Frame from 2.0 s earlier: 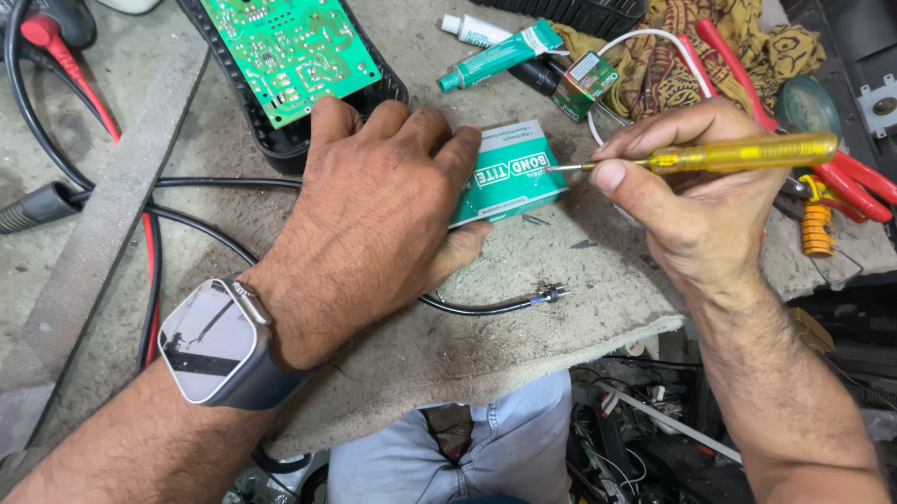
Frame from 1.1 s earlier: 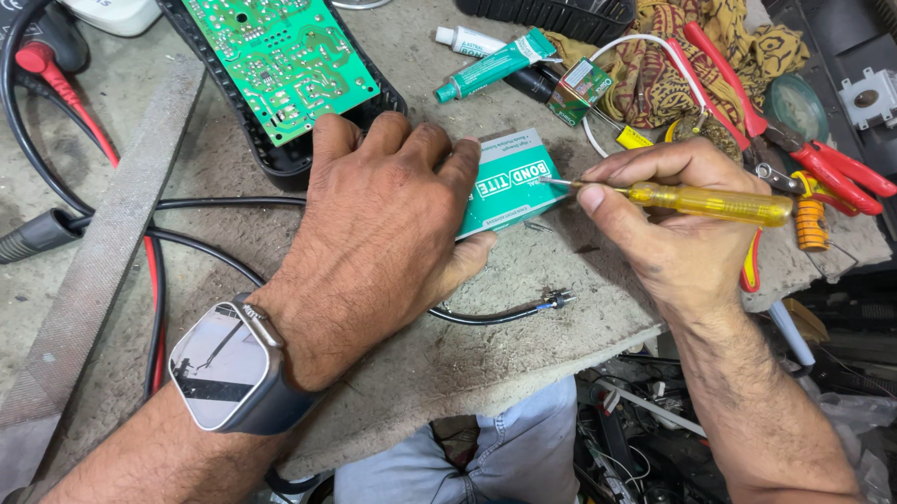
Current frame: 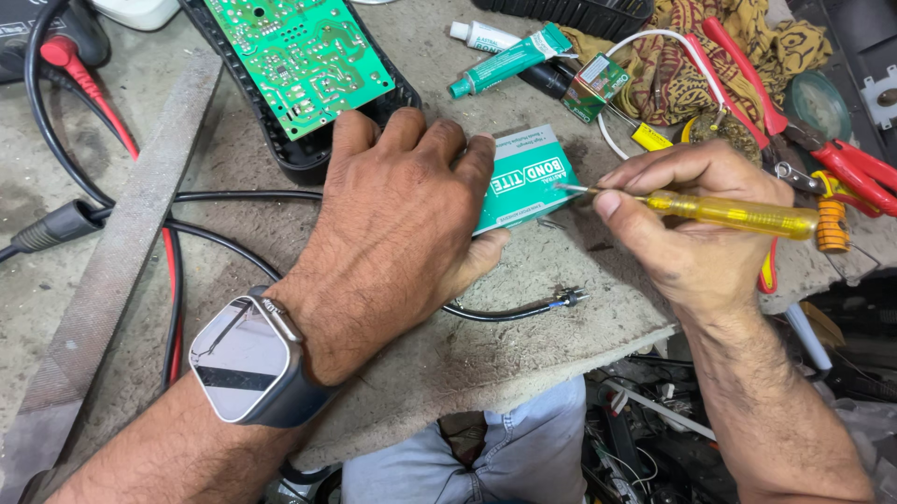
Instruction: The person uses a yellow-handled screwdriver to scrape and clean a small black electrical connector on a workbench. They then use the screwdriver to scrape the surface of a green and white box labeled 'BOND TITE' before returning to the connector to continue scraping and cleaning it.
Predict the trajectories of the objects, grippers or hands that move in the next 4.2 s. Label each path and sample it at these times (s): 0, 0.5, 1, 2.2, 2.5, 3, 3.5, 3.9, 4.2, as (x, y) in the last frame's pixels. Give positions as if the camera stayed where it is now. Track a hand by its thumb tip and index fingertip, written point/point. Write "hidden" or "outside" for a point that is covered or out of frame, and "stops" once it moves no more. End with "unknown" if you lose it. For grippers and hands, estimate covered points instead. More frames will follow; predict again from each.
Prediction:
yellow-handled screwdriver: (694, 207) (694, 199) (706, 199) (687, 203) (679, 214) stops
right hand: (605, 188)/(639, 195) (611, 186)/(646, 180) (622, 190)/(655, 183) (605, 195)/(636, 187) (596, 194)/(630, 196) stops

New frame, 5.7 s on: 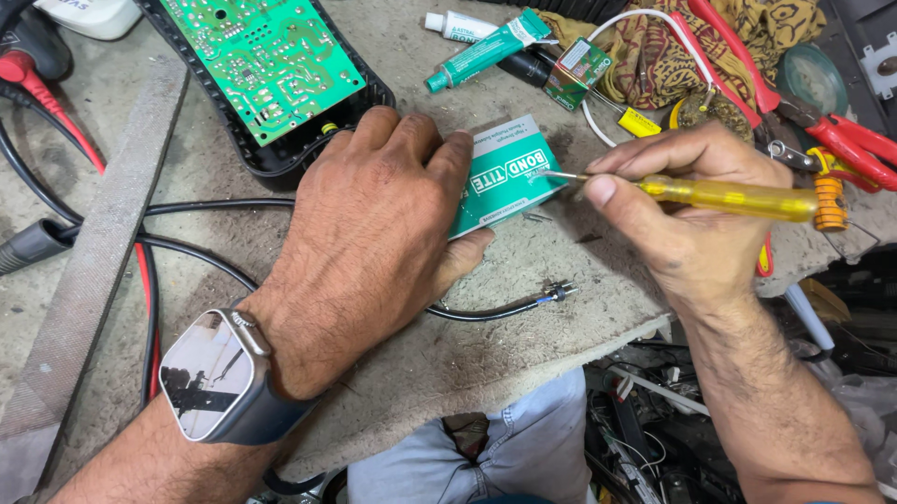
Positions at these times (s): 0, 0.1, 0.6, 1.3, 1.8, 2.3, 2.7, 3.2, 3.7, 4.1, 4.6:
yellow-handled screwdriver: (690, 192) (684, 193) (674, 196) (678, 197) (681, 197) (680, 195) (672, 194) (665, 203) stops
left hand: (472, 247)/(450, 158) (477, 245)/(456, 144) (478, 241)/(456, 145) (475, 246)/(454, 151) (475, 243)/(453, 153) (472, 235)/(450, 133) (472, 245)/(451, 140) stops
right hand: (603, 178)/(637, 175) (600, 180)/(634, 177) (587, 181)/(623, 188) (588, 177)/(624, 182) (590, 183)/(628, 177) (588, 176)/(629, 172) (586, 184)/(621, 181) (584, 187)/(616, 191) (585, 182)/(619, 184) (585, 179)/(626, 179) (579, 185)/(614, 182)

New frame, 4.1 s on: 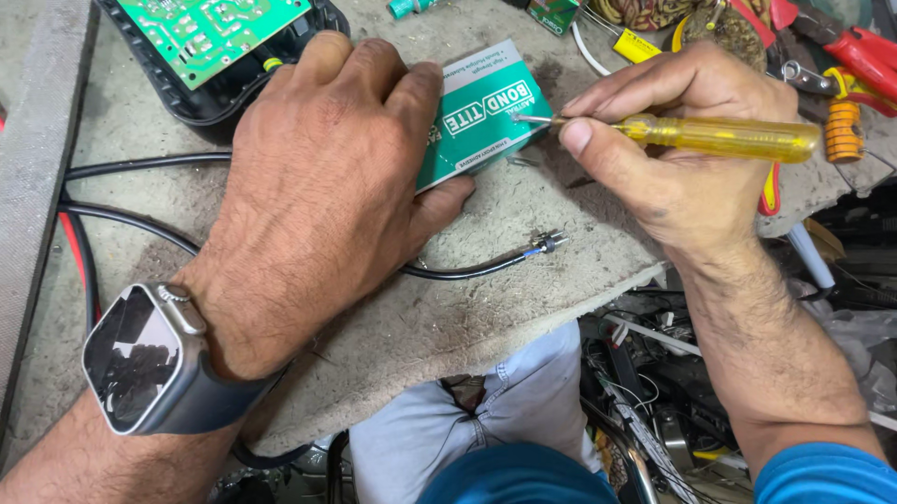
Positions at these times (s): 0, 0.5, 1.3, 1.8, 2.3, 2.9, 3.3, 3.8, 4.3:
left hand: (454, 194)/(424, 75) (457, 196)/(426, 81) (456, 197)/(421, 92) (455, 195)/(419, 101) (457, 196)/(422, 88) (458, 197)/(423, 88) (456, 198)/(416, 107) (455, 197)/(416, 107) (454, 197)/(419, 90)

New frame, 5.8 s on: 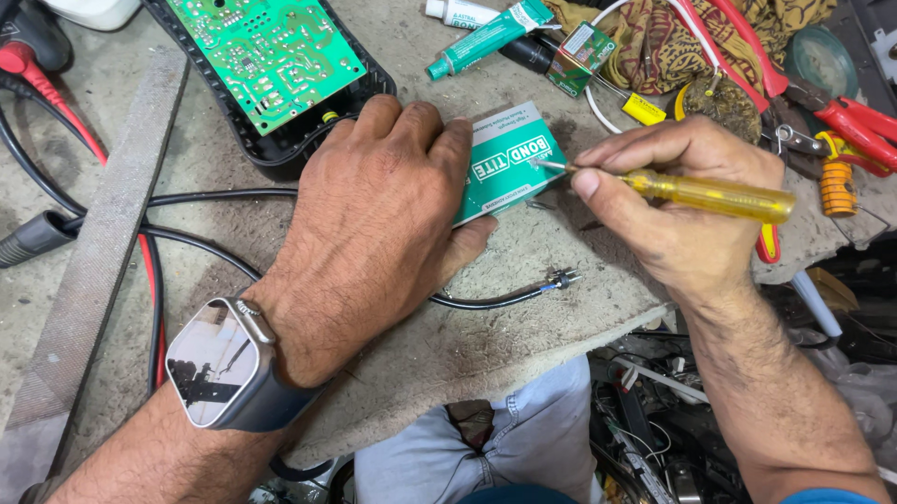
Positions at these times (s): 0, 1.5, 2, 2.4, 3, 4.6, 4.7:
yellow-handled screwdriver: (673, 188) (682, 192) (675, 205) (683, 194) (682, 206) hidden hidden
left hand: (479, 235)/(448, 145) (481, 234)/(452, 137) (481, 235)/(448, 146) (480, 233)/(445, 147) (482, 234)/(450, 134) (528, 167)/(501, 135) (526, 190)/(508, 147)
right hand: (585, 172)/(620, 169) (595, 164)/(629, 164) (593, 175)/(631, 175) (598, 166)/(637, 163) (591, 180)/(631, 178) unknown

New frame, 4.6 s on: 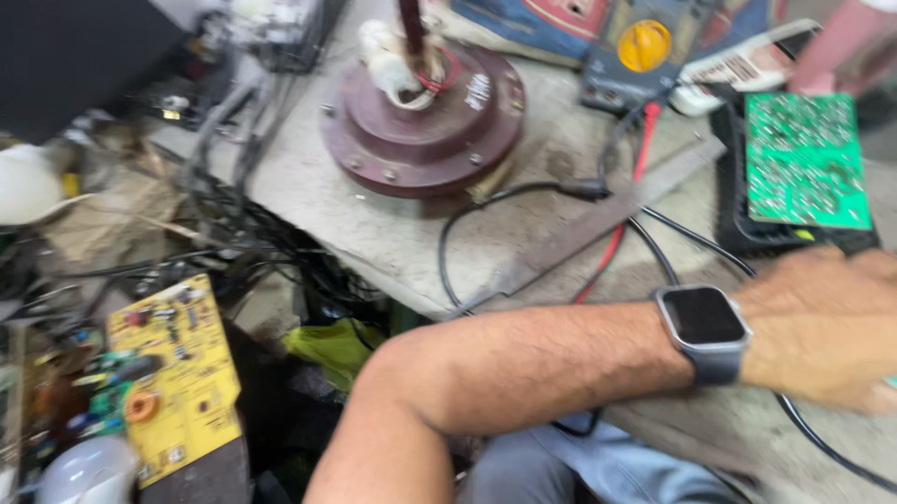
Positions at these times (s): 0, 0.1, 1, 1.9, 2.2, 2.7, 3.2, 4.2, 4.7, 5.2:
left hand: (876, 395)/(865, 346) (873, 410)/(884, 360) (838, 416)/(848, 321) (844, 411)/(840, 321) (827, 409)/(852, 319) (823, 411)/(844, 321) stops

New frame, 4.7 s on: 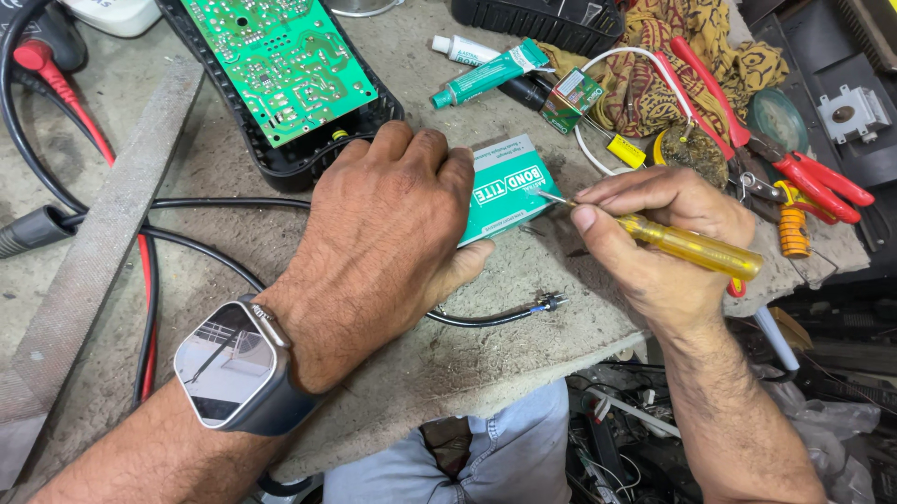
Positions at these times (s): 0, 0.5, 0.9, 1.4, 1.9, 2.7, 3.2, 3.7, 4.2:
yellow-handled screwdriver: (656, 234) (655, 237) (657, 223) (638, 236) (635, 239) (632, 245) (645, 247) (636, 263) (634, 251)
left hand: (478, 256)/(446, 181) (479, 254)/(444, 180) (487, 244)/(448, 160) (490, 234)/(446, 156) (490, 243)/(446, 163) (488, 241)/(439, 184) (489, 243)/(440, 178) (489, 243)/(445, 166) (489, 243)/(442, 169)
right hand: (578, 209)/(609, 216) (579, 206)/(608, 215) (583, 206)/(614, 195) (582, 211)/(608, 208) (573, 216)/(600, 211) (583, 217)/(610, 213) (582, 219)/(609, 220) (570, 229)/(600, 226) (580, 222)/(607, 223)

